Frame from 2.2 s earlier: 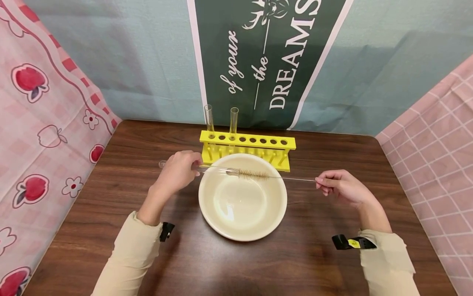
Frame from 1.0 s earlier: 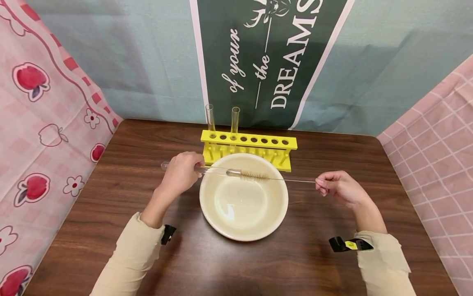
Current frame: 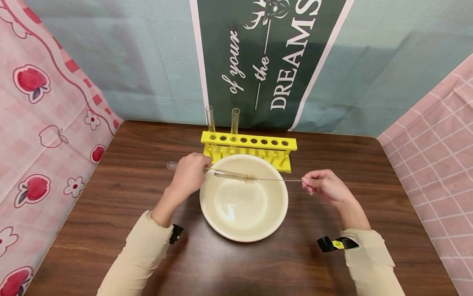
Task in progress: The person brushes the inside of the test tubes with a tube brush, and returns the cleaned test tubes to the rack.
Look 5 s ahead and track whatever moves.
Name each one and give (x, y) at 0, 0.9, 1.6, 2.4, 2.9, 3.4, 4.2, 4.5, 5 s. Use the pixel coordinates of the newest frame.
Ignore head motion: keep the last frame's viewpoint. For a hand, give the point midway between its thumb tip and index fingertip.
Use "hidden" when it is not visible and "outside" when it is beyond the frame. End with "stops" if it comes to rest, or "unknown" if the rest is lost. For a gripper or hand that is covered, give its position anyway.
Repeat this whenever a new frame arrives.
clear glass test tube: (206, 171) (223, 173) (225, 174) (229, 180) (228, 179) (235, 178) (232, 176) stops
wire-handled tube brush: (268, 179) (247, 175) (241, 175) (241, 181) (241, 180) (245, 179) stops
left hand: (204, 171) (221, 173) (225, 174) (224, 183) (225, 181) stops
right hand: (310, 183) (289, 180) (282, 184) (277, 188) (277, 188) (281, 186) stops

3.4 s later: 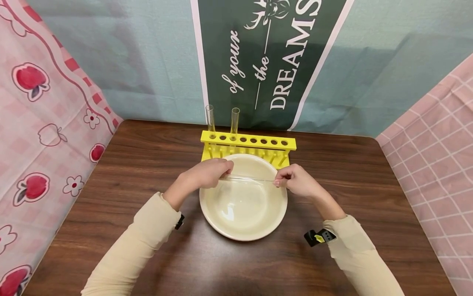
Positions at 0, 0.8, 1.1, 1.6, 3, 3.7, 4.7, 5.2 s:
clear glass test tube: (235, 178) (232, 175) (231, 176) (231, 179) (232, 179) (221, 177) (216, 175) (206, 174)
wire-handled tube brush: (245, 178) (245, 178) (245, 178) (245, 180) (250, 180) (246, 180) (253, 180) (264, 179)
left hand: (224, 177) (224, 174) (223, 175) (224, 177) (228, 180) (221, 178) (215, 178) (205, 176)
right hand: (281, 186) (282, 186) (283, 186) (283, 188) (289, 186) (282, 186) (288, 186) (301, 186)

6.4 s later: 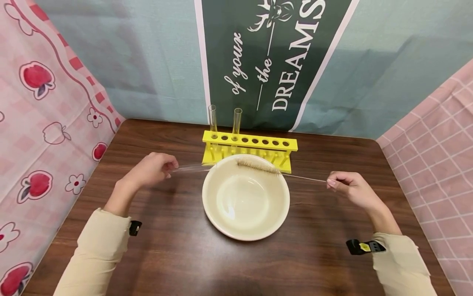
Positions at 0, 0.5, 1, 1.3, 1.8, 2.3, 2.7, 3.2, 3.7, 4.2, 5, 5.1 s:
clear glass test tube: (181, 169) (190, 171) (194, 172) (195, 172) (196, 177) (198, 174) (204, 172) (208, 170) (230, 174) (229, 175) (228, 179) (229, 180)
wire-handled tube brush: (291, 175) (283, 179) (284, 182) (285, 182) (284, 184) (284, 183) (276, 181) (272, 179) (248, 178) (250, 179) (251, 183) (251, 183)
left hand: (174, 173) (187, 173) (188, 174) (189, 172) (191, 176) (191, 174) (199, 171) (205, 169) (227, 171) (230, 174) (229, 183) (229, 183)
right hand: (337, 186) (330, 188) (329, 188) (330, 187) (328, 188) (327, 188) (317, 188) (313, 187) (289, 187) (289, 189) (286, 193) (286, 193)

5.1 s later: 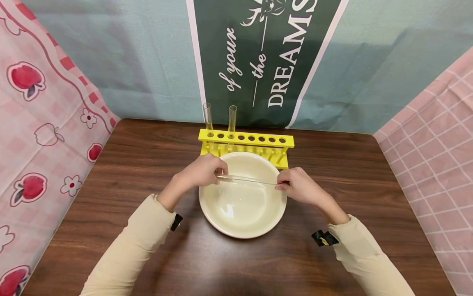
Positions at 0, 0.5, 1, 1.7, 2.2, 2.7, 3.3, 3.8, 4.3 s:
clear glass test tube: (225, 178) (222, 178) (219, 177) (215, 178) (210, 178) (206, 177) (203, 175) (173, 173) (176, 170)
wire-handled tube brush: (248, 181) (250, 182) (251, 181) (255, 181) (257, 180) (263, 178) (269, 179) (299, 170) (294, 173)
left hand: (225, 181) (225, 181) (222, 182) (218, 182) (214, 183) (207, 181) (200, 180) (165, 177) (169, 175)
right hand: (283, 189) (287, 189) (287, 187) (291, 186) (299, 185) (306, 182) (310, 183) (339, 187) (339, 184)

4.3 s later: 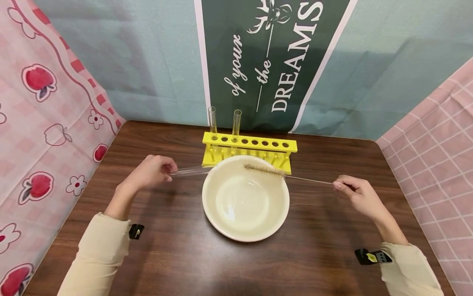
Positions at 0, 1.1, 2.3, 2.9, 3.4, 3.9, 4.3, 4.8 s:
clear glass test tube: (181, 172) (194, 177) (209, 175) (221, 180) (222, 184) (218, 184) stops
wire-handled tube brush: (297, 177) (284, 187) (265, 183) (251, 185) (248, 188) (248, 190) (249, 191) (252, 189)
left hand: (174, 177) (189, 179) (203, 175) (218, 180) (222, 185) (221, 188) (218, 191) (218, 190)
right hand: (342, 189) (330, 196) (307, 190) (291, 192) (286, 198) (285, 201) (286, 200) (293, 195)

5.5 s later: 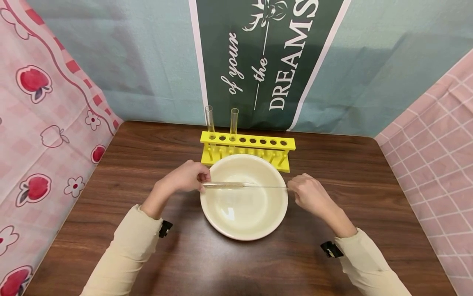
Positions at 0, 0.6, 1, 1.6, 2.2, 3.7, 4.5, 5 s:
clear glass test tube: (206, 185) (203, 185) (198, 185) (175, 181) (183, 171) (232, 133) (259, 114) (262, 112)
wire-handled tube brush: (260, 187) (266, 185) (272, 185) (293, 182) (289, 185) (279, 187) stops
left hand: (208, 190) (201, 190) (192, 189) (165, 187) (172, 180) (229, 149) (260, 130) (263, 124)
right hand: (305, 192) (310, 191) (317, 190) (340, 194) (332, 196) (314, 193) stops

